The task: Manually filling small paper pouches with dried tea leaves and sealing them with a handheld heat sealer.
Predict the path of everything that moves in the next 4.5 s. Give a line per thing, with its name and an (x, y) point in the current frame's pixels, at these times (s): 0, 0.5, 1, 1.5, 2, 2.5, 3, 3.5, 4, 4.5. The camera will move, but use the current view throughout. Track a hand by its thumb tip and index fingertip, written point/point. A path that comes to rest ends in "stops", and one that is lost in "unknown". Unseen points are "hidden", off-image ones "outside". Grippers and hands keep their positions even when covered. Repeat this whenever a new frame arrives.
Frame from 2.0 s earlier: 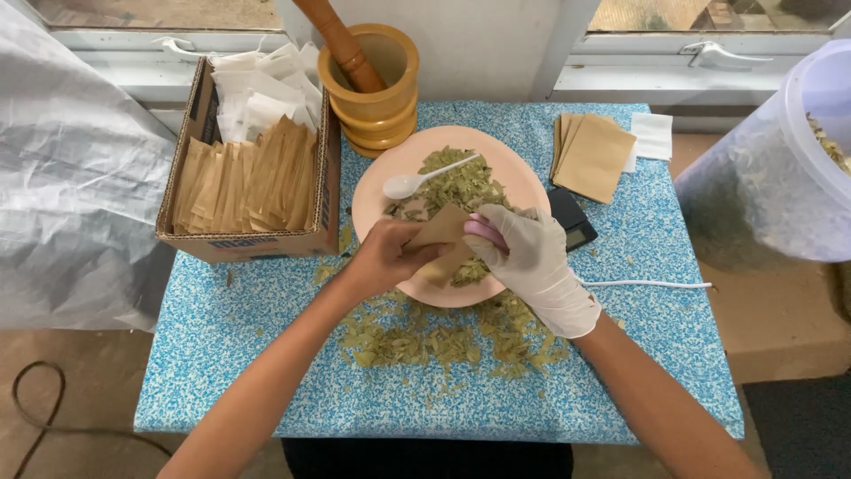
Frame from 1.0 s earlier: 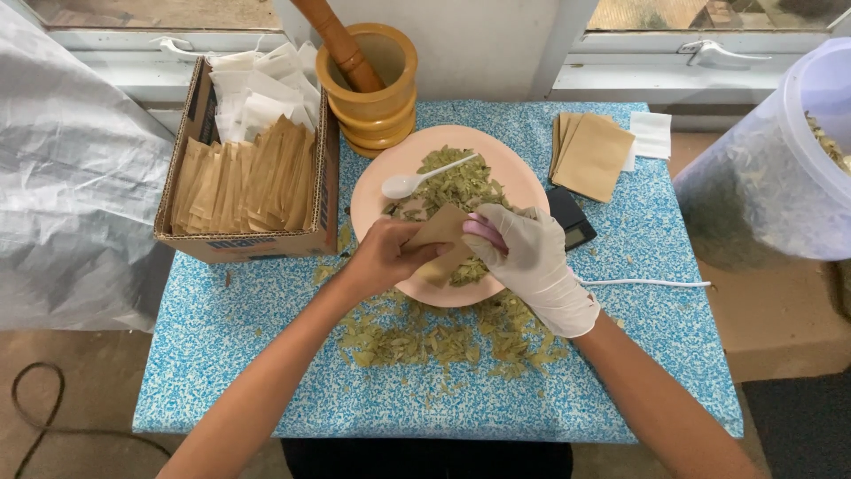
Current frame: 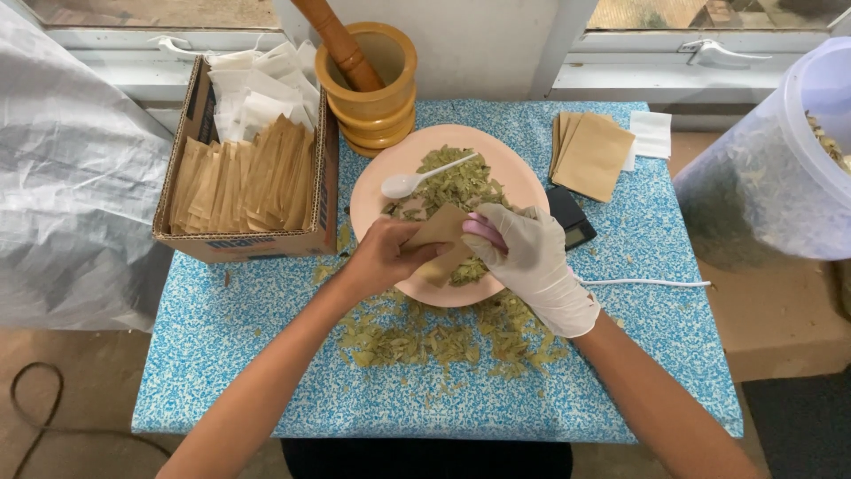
left hand: (446, 246)/(421, 265) (446, 246)/(412, 265) (445, 245)/(426, 264) (442, 244)/(437, 256) (445, 245)/(421, 265) (441, 245)/(445, 246) (439, 248)/(446, 242) (441, 246)/(444, 249) (442, 244)/(442, 251) (447, 244)/(420, 266)
right hand: (470, 233)/(485, 200) (467, 242)/(479, 214) (470, 243)/(477, 215) (471, 235)/(487, 200) (467, 243)/(478, 216) stops

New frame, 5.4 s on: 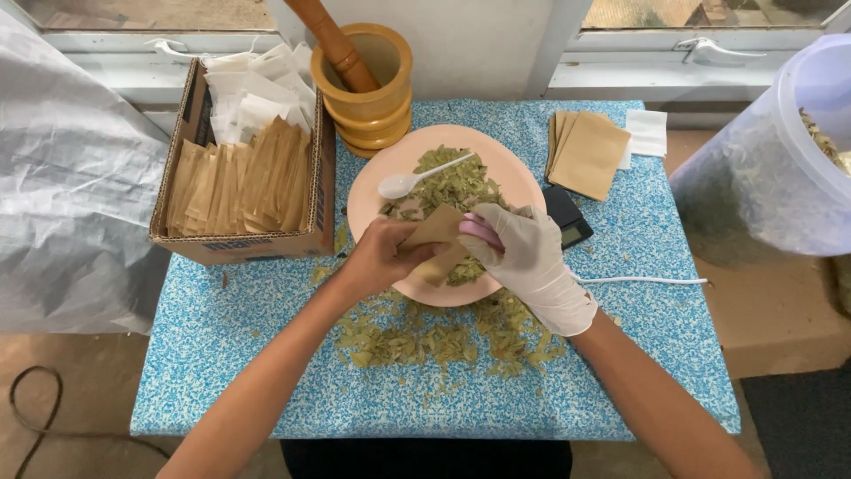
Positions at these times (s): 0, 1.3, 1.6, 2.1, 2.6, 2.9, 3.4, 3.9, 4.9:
left hand: (441, 245)/(426, 262) (433, 248)/(442, 236) (434, 246)/(443, 237) (435, 246)/(443, 241) (440, 246)/(434, 255) (440, 246)/(426, 260) (440, 244)/(435, 254) (442, 244)/(419, 264) (439, 246)/(430, 260)

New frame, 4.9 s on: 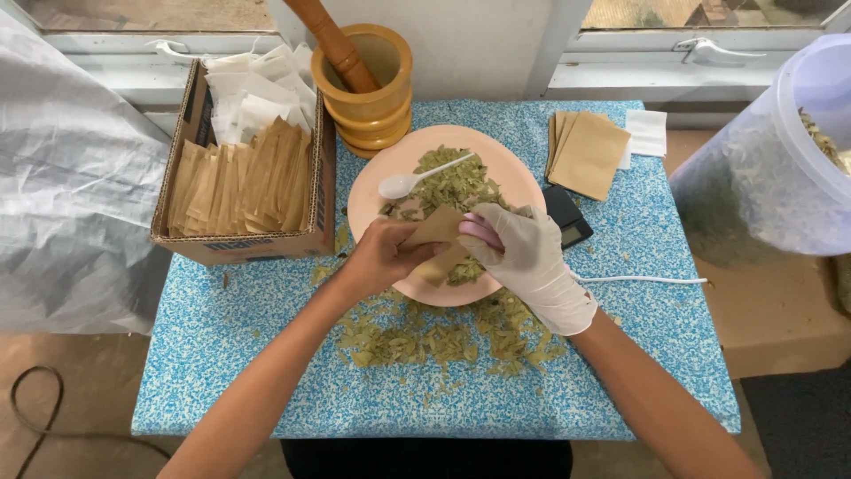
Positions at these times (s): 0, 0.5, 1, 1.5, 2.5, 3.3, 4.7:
left hand: (439, 246)/(431, 259) (439, 244)/(438, 253) (438, 245)/(437, 251) (435, 245)/(444, 239) (444, 243)/(413, 264) (443, 238)/(404, 261) (446, 237)/(401, 262)

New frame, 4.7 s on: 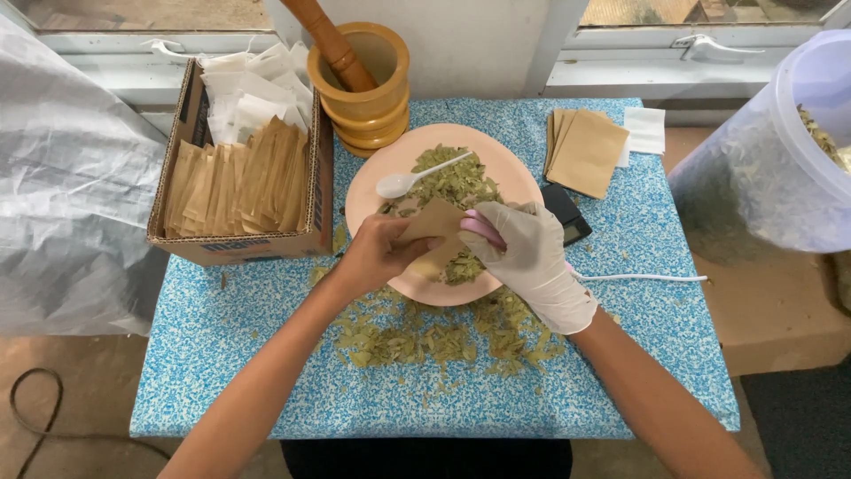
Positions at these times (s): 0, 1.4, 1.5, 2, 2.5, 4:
pink handheld heat sealer: (487, 230) (484, 228) (484, 229) (483, 235) (474, 243) (474, 245)
left hand: (444, 237)/(399, 263) (436, 234)/(392, 261) (436, 235)/(402, 260) (441, 234)/(422, 244) (435, 239)/(447, 226) (434, 236)/(445, 230)
right hand: (465, 236)/(476, 209) (464, 231)/(476, 209) (463, 230)/(474, 209) (461, 234)/(475, 220) (446, 249)/(474, 233) (447, 252)/(465, 226)

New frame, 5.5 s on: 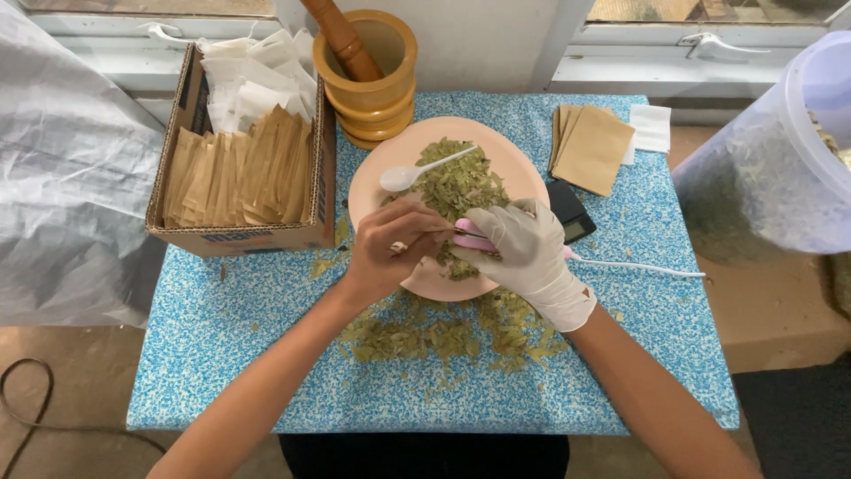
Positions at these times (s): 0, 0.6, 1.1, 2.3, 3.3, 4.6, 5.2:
pink handheld heat sealer: (480, 239) (482, 237) (483, 237) (486, 237) (495, 221) stops
left hand: (443, 227)/(451, 223) (445, 229)/(451, 225) (447, 231)/(451, 227) (446, 233)/(450, 229) (445, 232)/(429, 236) (450, 234)/(437, 244) (451, 231)/(419, 253)
right hand: (451, 249)/(474, 224) (453, 242)/(476, 224) (457, 242)/(476, 221) (462, 240)/(481, 219) (476, 221)/(484, 200) (472, 227)/(482, 208) (471, 225)/(483, 207)

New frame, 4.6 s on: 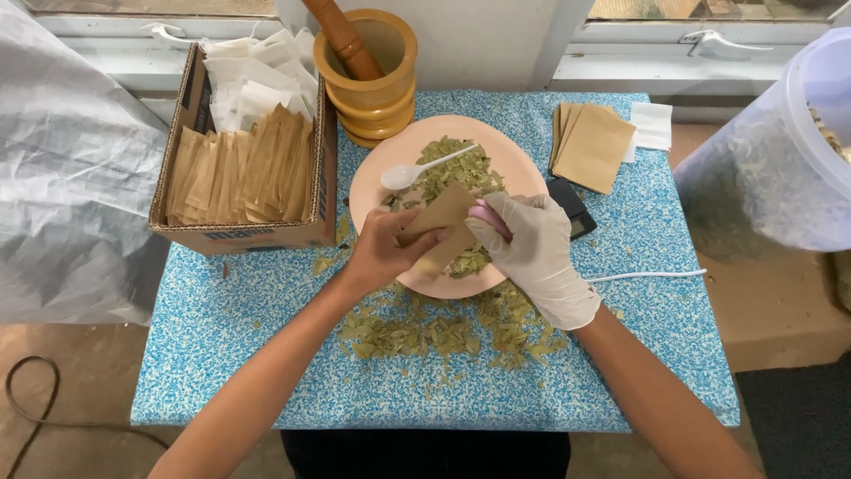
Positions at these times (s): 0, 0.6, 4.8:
left hand: (450, 231)/(437, 241) (451, 229)/(419, 250) (457, 237)/(434, 257)

